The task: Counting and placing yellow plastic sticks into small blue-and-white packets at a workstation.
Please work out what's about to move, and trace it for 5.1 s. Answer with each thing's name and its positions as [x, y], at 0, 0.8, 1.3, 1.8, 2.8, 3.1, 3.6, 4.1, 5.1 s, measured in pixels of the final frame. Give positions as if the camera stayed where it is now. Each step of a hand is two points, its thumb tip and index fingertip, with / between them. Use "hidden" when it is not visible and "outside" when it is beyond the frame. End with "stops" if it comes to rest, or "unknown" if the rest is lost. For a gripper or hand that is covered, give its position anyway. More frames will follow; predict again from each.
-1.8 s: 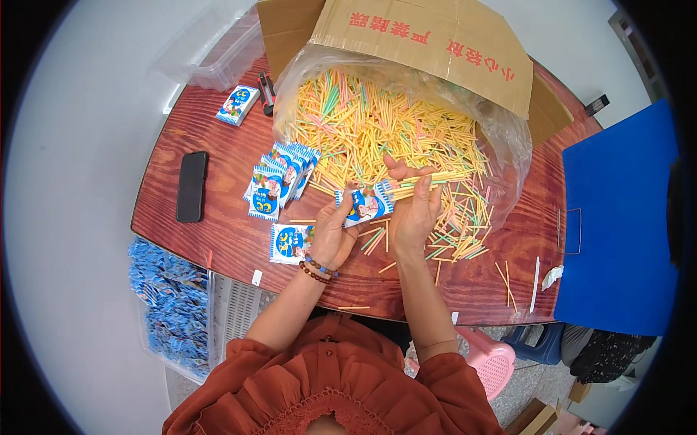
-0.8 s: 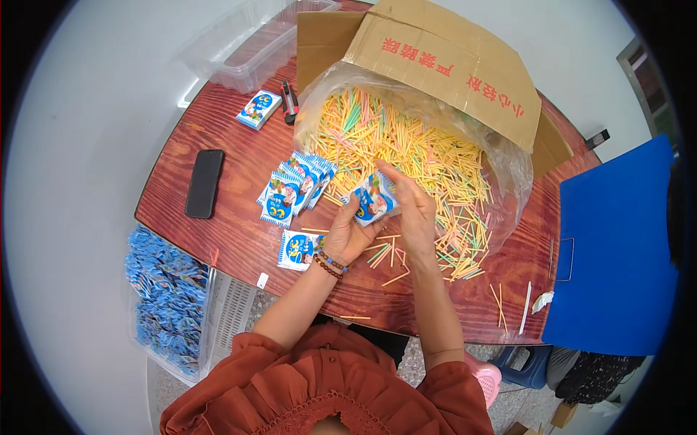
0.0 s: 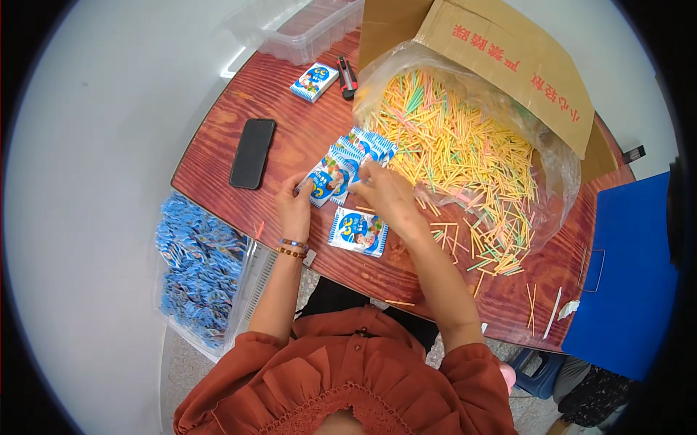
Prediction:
blue-and-white packet: [359, 232] [404, 204] [433, 205] [434, 201] [428, 203] [429, 204] [431, 201] [442, 205] [441, 195]
bunch of yellow and green plastic sticks: hidden hidden hidden hidden [491, 140] [508, 164] [514, 173] [497, 202] [475, 196]
left hand: [310, 182]/[308, 175] [397, 199]/[395, 192] [421, 191]/[422, 192] [414, 187]/[423, 188] [406, 185]/[419, 188] [408, 188]/[421, 187] [408, 186]/[419, 189] [419, 186]/[432, 194] [419, 183]/[435, 179]
right hand: [350, 188]/[366, 181] [416, 203]/[420, 200] [447, 200]/[443, 206] [478, 154]/[479, 142] [489, 152]/[490, 145] [505, 159]/[500, 151] [505, 164]/[502, 160] [498, 196]/[501, 188] [468, 185]/[461, 163]

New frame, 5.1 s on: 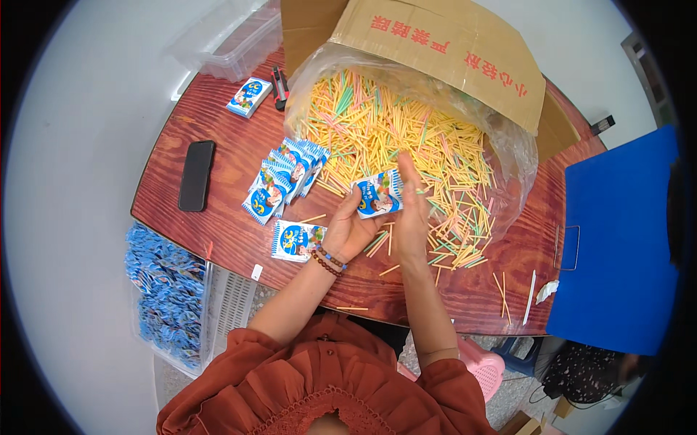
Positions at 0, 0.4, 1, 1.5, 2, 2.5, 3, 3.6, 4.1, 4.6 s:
blue-and-white packet: [378, 195] [366, 186] [280, 199] [246, 203] [240, 213] [240, 226] [271, 201] [269, 197] stops
blue-and-white packet: [297, 241] [297, 241] [297, 241] [297, 241] [297, 241] [297, 241] [297, 241] [302, 232] [318, 219] [335, 212]
left hand: [356, 186]/[375, 178] [346, 182]/[365, 172] [258, 189]/[274, 176] [221, 214]/[214, 202] [227, 221]/[228, 212] [229, 230]/[232, 219] [263, 211]/[260, 196] [264, 216]/[260, 201] [310, 215]/[306, 200] [324, 207]/[326, 208]
right hand: [403, 181]/[396, 158] [379, 182]/[382, 153] [293, 204]/[299, 169] [259, 190]/[261, 185] [247, 224]/[243, 203] [256, 224]/[256, 219] [293, 192]/[303, 196] [325, 229]/[334, 222] [345, 209]/[345, 212] [348, 215]/[345, 204]

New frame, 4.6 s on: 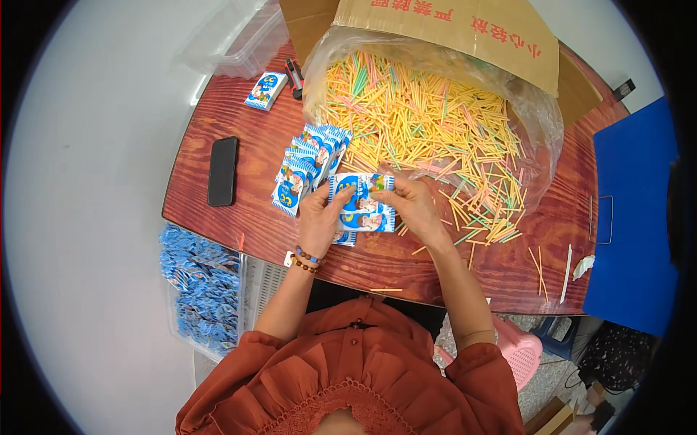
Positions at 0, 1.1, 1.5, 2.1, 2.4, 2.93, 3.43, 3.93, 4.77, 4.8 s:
blue-and-white packet: [362, 192] [393, 183] [381, 181] [380, 182] [385, 181] [407, 177] [398, 182] [395, 174] [297, 188] [294, 189]
bunch of yellow plastic sticks: hidden hidden hidden [460, 126] [484, 124] [488, 157] [459, 178] [430, 170] hidden hidden
left hand: [351, 189]/[353, 190] [367, 176]/[375, 180] [354, 178]/[360, 180] [356, 179]/[362, 175] [361, 178]/[369, 176] [378, 173]/[387, 176] [373, 175]/[389, 174] [373, 170]/[393, 164] [280, 197]/[286, 187] [269, 201]/[274, 191]
right hand: [375, 195]/[372, 185] [433, 162]/[425, 175] [447, 138]/[447, 124] [461, 133]/[461, 125] [479, 121]/[475, 114] [494, 147]/[490, 140] [463, 169]/[458, 163] [437, 157]/[416, 148] [318, 185]/[323, 189] [309, 186]/[317, 194]

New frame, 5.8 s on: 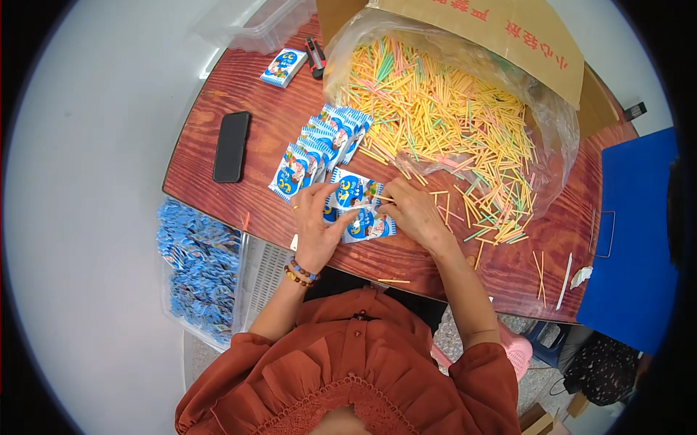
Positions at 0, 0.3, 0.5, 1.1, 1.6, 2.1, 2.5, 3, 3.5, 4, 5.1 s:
blue-and-white packet: [367, 223] [373, 209] [382, 197] [395, 182] [382, 180] [387, 181] [397, 175] [410, 177] [417, 181] [418, 171] [301, 175]
bunch of yellow plastic sticks: hidden hidden hidden hidden hidden hidden [501, 104] [518, 121] [481, 171] hidden hidden
single yellow plastic stick: [386, 199] [411, 186] [410, 178] hidden hidden hidden hidden hidden hidden hidden hidden
left hand: [351, 213]/[338, 187] [366, 202]/[366, 200] [379, 192]/[379, 189] [383, 170]/[390, 170] [366, 167]/[373, 167] [369, 168]/[377, 169] [381, 165]/[389, 168] [394, 167]/[402, 169] [397, 167]/[414, 170] [396, 163]/[413, 151] [279, 178]/[289, 164]
right hand: [383, 208]/[389, 198] [392, 195]/[392, 187] [401, 193]/[398, 188] [449, 147]/[443, 153] [466, 97]/[457, 84] [473, 106]/[471, 92] [497, 102]/[493, 93] [513, 118]/[507, 110] [492, 169]/[487, 156] [451, 157]/[430, 142] [308, 182]/[325, 180]

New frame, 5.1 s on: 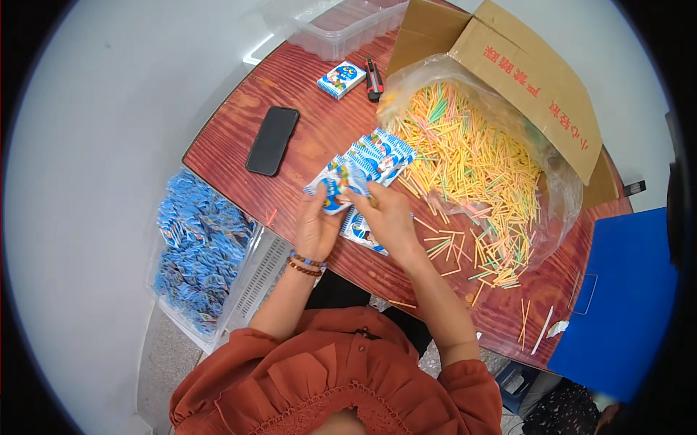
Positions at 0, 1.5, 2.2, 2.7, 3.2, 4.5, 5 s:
blue-and-white packet: [341, 187] [321, 197] stops
blue-and-white packet: [365, 226] [388, 201] [430, 209] [430, 214] [430, 218] [442, 218] [450, 221]
bunch of yellow plastic sticks: hidden hidden hidden hidden hidden [524, 196] [513, 230]
left hand: [322, 184]/[332, 174] [380, 202]/[376, 197] [418, 193]/[422, 196] [422, 204]/[423, 204] [421, 205]/[424, 211] [430, 205]/[438, 208] [438, 208]/[446, 214]
right hand: [351, 195]/[364, 198] [411, 203]/[410, 204] [448, 210]/[444, 208] [447, 214]/[445, 210] [517, 196]/[518, 197] [513, 189]/[509, 186] [516, 225]/[518, 214]

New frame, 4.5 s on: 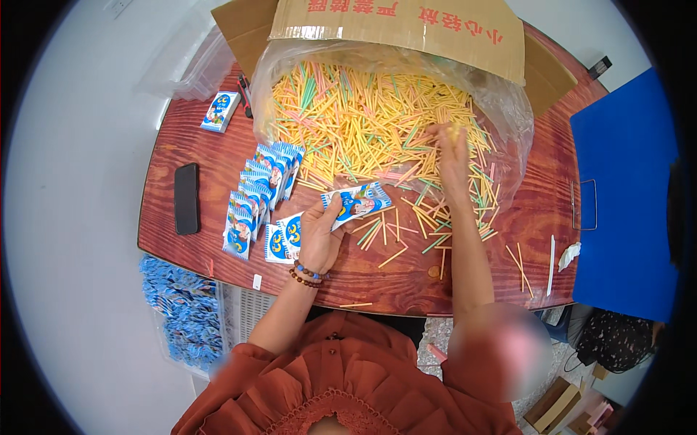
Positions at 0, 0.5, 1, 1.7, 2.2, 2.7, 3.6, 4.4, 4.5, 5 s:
blue-and-white packet: [357, 203] [363, 206] [365, 211] [369, 198] [353, 184] [278, 209] [233, 244] stops
blue-and-white packet: [296, 232] [296, 232] [296, 232] [296, 232] [296, 232] [296, 232] [309, 229] [315, 218] [318, 216] [348, 210]
bunch of yellow plastic sticks: [454, 132] [429, 191] [425, 198] [401, 195] hidden hidden hidden hidden hidden hidden
single yellow plastic stick: hidden hidden hidden hidden hidden hidden [395, 191] [354, 200] [358, 200] [384, 198]
left hand: [335, 197]/[347, 196] [341, 198]/[354, 200] [344, 203]/[357, 204] [349, 195]/[359, 183] [330, 180]/[348, 165] [262, 205]/[265, 193] [312, 225]/[300, 212] [312, 212]/[305, 203] [316, 206]/[312, 194] [336, 206]/[339, 199]
right hand: [437, 131]/[431, 130] [431, 183]/[427, 169] [426, 190]/[425, 178] [410, 188]/[395, 158] [412, 179]/[395, 164] [298, 196]/[300, 194] [395, 195]/[399, 195] [335, 210]/[333, 204] [340, 210]/[337, 201] [362, 202]/[361, 198]

